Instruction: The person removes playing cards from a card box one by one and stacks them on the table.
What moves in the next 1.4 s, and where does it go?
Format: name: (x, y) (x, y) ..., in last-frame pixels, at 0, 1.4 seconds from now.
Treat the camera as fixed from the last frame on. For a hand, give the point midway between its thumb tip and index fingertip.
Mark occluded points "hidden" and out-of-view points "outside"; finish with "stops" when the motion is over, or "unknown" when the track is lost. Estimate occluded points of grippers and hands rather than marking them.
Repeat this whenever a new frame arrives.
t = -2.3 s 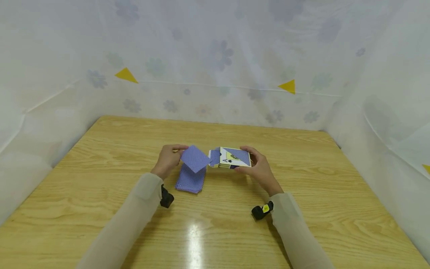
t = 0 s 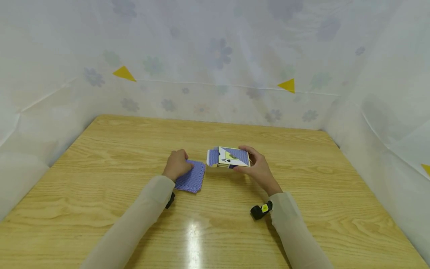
left hand: (191, 163) (212, 154)

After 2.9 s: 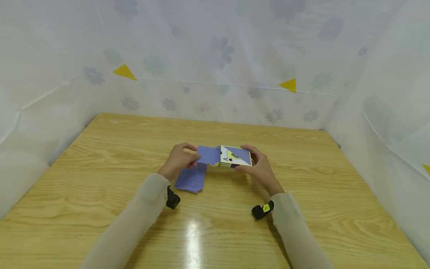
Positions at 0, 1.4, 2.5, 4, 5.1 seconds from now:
blue-backed playing card: (209, 155) (195, 165) (193, 173) (198, 178) (192, 180)
left hand: (200, 153) (189, 151) (195, 162) (201, 165) (200, 153)

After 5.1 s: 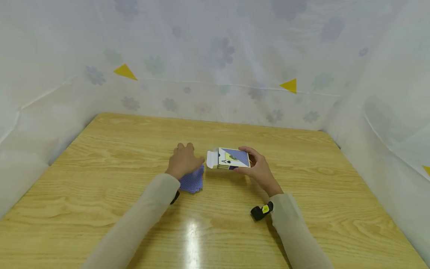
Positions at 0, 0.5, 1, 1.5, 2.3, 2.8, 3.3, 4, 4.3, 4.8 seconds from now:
blue-backed playing card: hidden hidden hidden (214, 157) (212, 156) (211, 156) (205, 154) (192, 167) (191, 171) (190, 173)
left hand: (200, 153) (214, 157) (215, 159) (213, 158) (211, 158) (203, 157) (191, 150) (186, 152) (188, 156) (189, 162)

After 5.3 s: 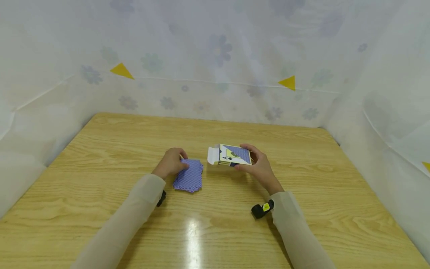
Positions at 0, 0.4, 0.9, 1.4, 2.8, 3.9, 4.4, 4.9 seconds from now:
blue-backed playing card: hidden hidden hidden hidden (211, 156) (208, 155) (199, 157) (187, 170)
left hand: (189, 163) (190, 164) (191, 154) (212, 152) (206, 155) (198, 156) (187, 151) (184, 154)

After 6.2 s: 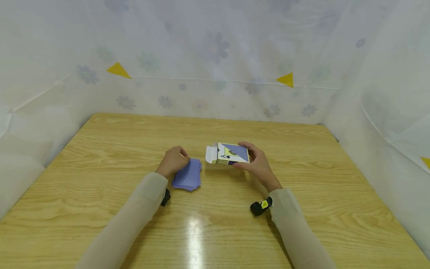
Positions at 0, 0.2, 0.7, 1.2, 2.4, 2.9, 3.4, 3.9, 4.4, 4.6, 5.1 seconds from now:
left hand: (189, 158) (190, 159) (191, 161) (192, 163) (204, 150) (211, 156) (209, 160) (210, 161) (211, 161) (210, 162) (195, 153)

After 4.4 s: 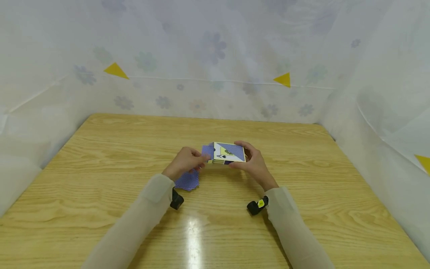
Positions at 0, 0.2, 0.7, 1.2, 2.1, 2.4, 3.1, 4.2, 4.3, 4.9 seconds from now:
blue-backed playing card: (208, 152) (208, 151) (203, 150) (195, 152) (185, 172) (186, 172) (187, 174) (192, 179) stops
left hand: (209, 161) (208, 162) (193, 153) (182, 148) (183, 156) (185, 157) (187, 162) (197, 164) (197, 164) (197, 161)

